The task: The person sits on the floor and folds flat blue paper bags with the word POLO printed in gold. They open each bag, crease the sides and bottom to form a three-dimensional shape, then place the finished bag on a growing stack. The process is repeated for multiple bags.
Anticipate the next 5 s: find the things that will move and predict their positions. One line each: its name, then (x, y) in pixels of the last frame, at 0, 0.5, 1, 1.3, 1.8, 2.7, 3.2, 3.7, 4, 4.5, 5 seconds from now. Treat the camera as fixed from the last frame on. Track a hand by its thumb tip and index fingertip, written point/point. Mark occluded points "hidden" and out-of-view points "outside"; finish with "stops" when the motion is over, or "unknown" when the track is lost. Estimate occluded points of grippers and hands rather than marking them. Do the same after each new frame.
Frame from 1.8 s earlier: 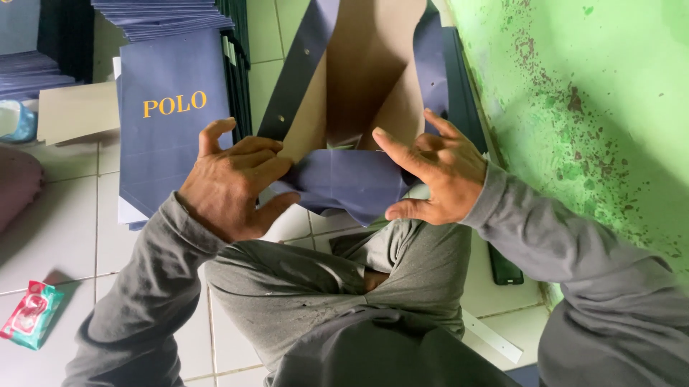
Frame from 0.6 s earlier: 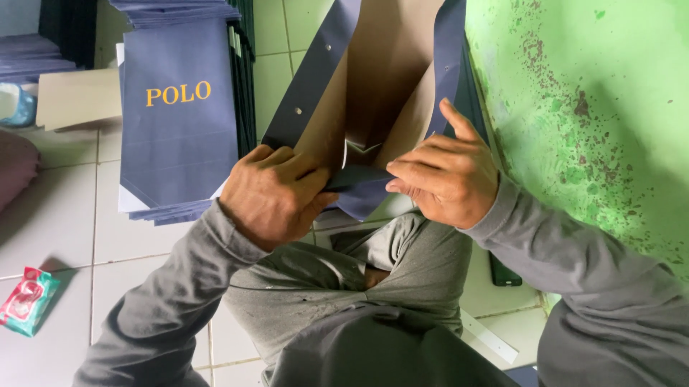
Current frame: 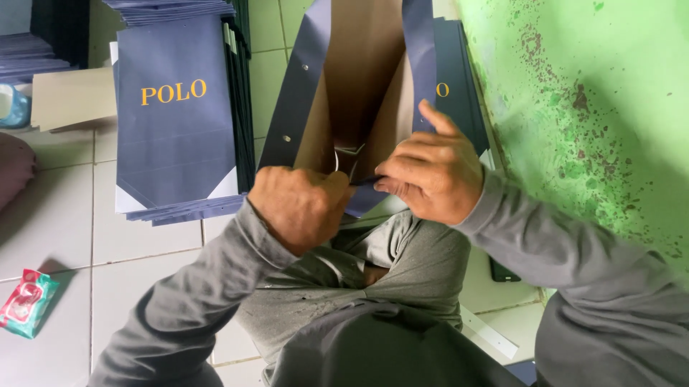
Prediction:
blue POLO paper bag: (355, 113) (356, 110) (356, 109) (359, 105) (344, 115) (346, 115) (339, 119) (338, 112) (341, 116) (309, 113) (279, 107)
left hand: (345, 184)/(322, 202) (367, 170)/(325, 182) (364, 169)/(344, 149) (346, 163)/(330, 147) (363, 159)/(359, 155) (368, 177)/(363, 178) (382, 181)/(369, 179) (390, 188)/(364, 185) (342, 195)/(320, 189) (318, 202)/(295, 204) (250, 182)/(251, 171)
right hand: (371, 185)/(384, 177) (400, 138)/(405, 151) (439, 119)/(446, 128) (468, 117)/(470, 123) (421, 163)/(415, 168) (394, 172)/(408, 172) (392, 181)/(407, 174) (409, 172)/(421, 162) (419, 182)/(427, 168) (349, 184)/(360, 178) (337, 159)/(337, 153)

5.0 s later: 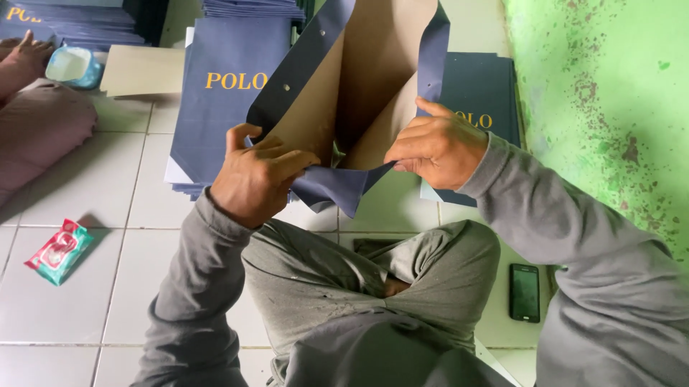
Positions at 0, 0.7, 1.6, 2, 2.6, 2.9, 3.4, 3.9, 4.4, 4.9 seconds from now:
blue POLO paper bag: (350, 108) (377, 103) (381, 108) (374, 115) (410, 104) (414, 114) (426, 117) (430, 115) (446, 131) (439, 130)
left hand: (308, 172)/(312, 162) (320, 138)/(310, 95) (289, 114)/(296, 109) (361, 164)/(370, 171) (333, 148)/(352, 161) (392, 197)/(380, 156) (352, 148)/(398, 141) (383, 177)/(383, 151) (397, 175)/(377, 176) (400, 179)/(404, 181)
right hand: (391, 166)/(392, 160) (372, 181)/(371, 181) (415, 171)/(407, 157) (442, 79)/(448, 53) (489, 115)/(497, 68) (488, 119)/(496, 66) (496, 197)/(496, 149) (466, 198)/(466, 159) (463, 186)/(472, 180) (428, 185)/(442, 187)

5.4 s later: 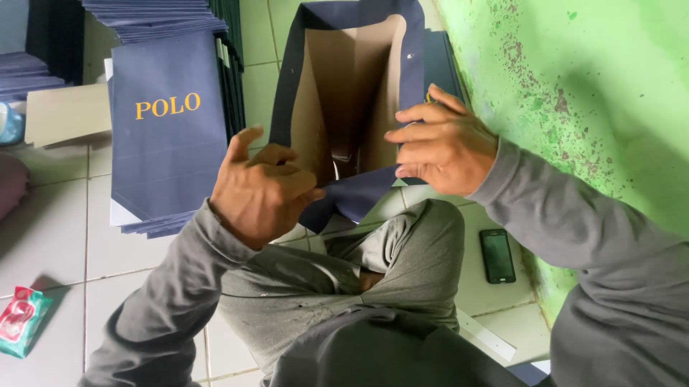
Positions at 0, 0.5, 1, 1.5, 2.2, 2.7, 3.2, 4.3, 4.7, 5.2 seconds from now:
blue POLO paper bag: (350, 124) (349, 112) (362, 108) (365, 98) (370, 117) (347, 161) (358, 165) (362, 173) (342, 182) (342, 182)
left hand: (321, 187)/(308, 187) (299, 173)/(293, 157) (319, 172)/(308, 157) (341, 177)/(340, 164) (313, 186)/(306, 164) (245, 184)/(246, 175) (262, 202)/(262, 193) (286, 221)/(277, 209) (289, 192)/(263, 174) (286, 183)/(280, 169)
right hand: (393, 172)/(407, 161) (408, 150)/(408, 139) (382, 167)/(379, 165) (353, 154)/(361, 146) (320, 172)/(317, 146) (386, 95)/(380, 80) (429, 144)/(427, 109) (429, 139)/(406, 98) (421, 227)/(388, 139) (396, 147)/(402, 133)

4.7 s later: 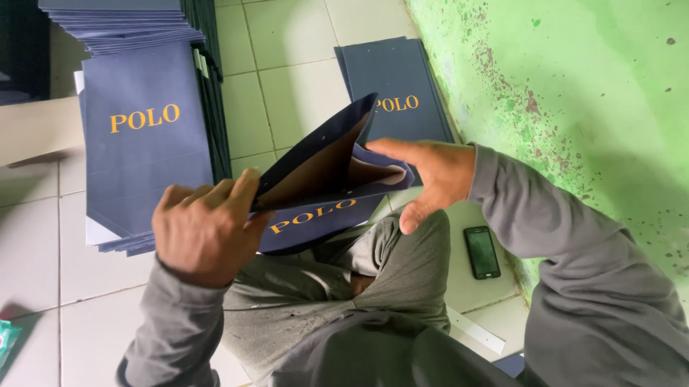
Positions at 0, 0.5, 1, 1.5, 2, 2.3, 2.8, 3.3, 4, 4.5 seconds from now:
blue POLO paper bag: (328, 188) (328, 188) (340, 188) (326, 186) (318, 183) (312, 180) (283, 187) (300, 178) (302, 153) (308, 143)
left hand: (276, 200)/(250, 183) (272, 191)/(265, 177) (281, 185)/(274, 175) (322, 163)/(313, 157) (343, 139)/(331, 146) (331, 142)/(323, 149) (345, 133)/(344, 129) (249, 169)/(209, 165) (272, 206)/(262, 210) (258, 183)/(256, 191)
right hand: (408, 227)/(372, 144) (379, 151)/(384, 138) (388, 160)/(394, 154) (366, 146)/(371, 132) (376, 127)/(387, 130) (375, 125)/(389, 121) (371, 123)/(361, 124) (379, 102)/(366, 108) (355, 166)/(354, 161) (369, 166)/(369, 153)

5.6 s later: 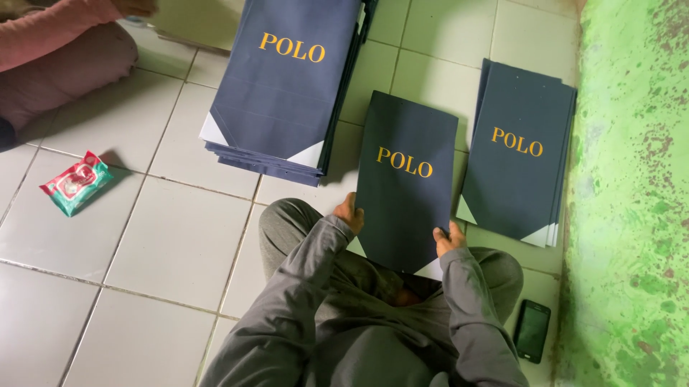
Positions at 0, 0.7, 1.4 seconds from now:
blue POLO paper bag: (404, 183) (364, 93) (283, 64)
left hand: (363, 211)/(357, 197) (294, 153)/(286, 126) (220, 111)/(222, 101)
right hand: (438, 227)/(449, 222) (404, 173)/(416, 158) (321, 124)/(340, 109)

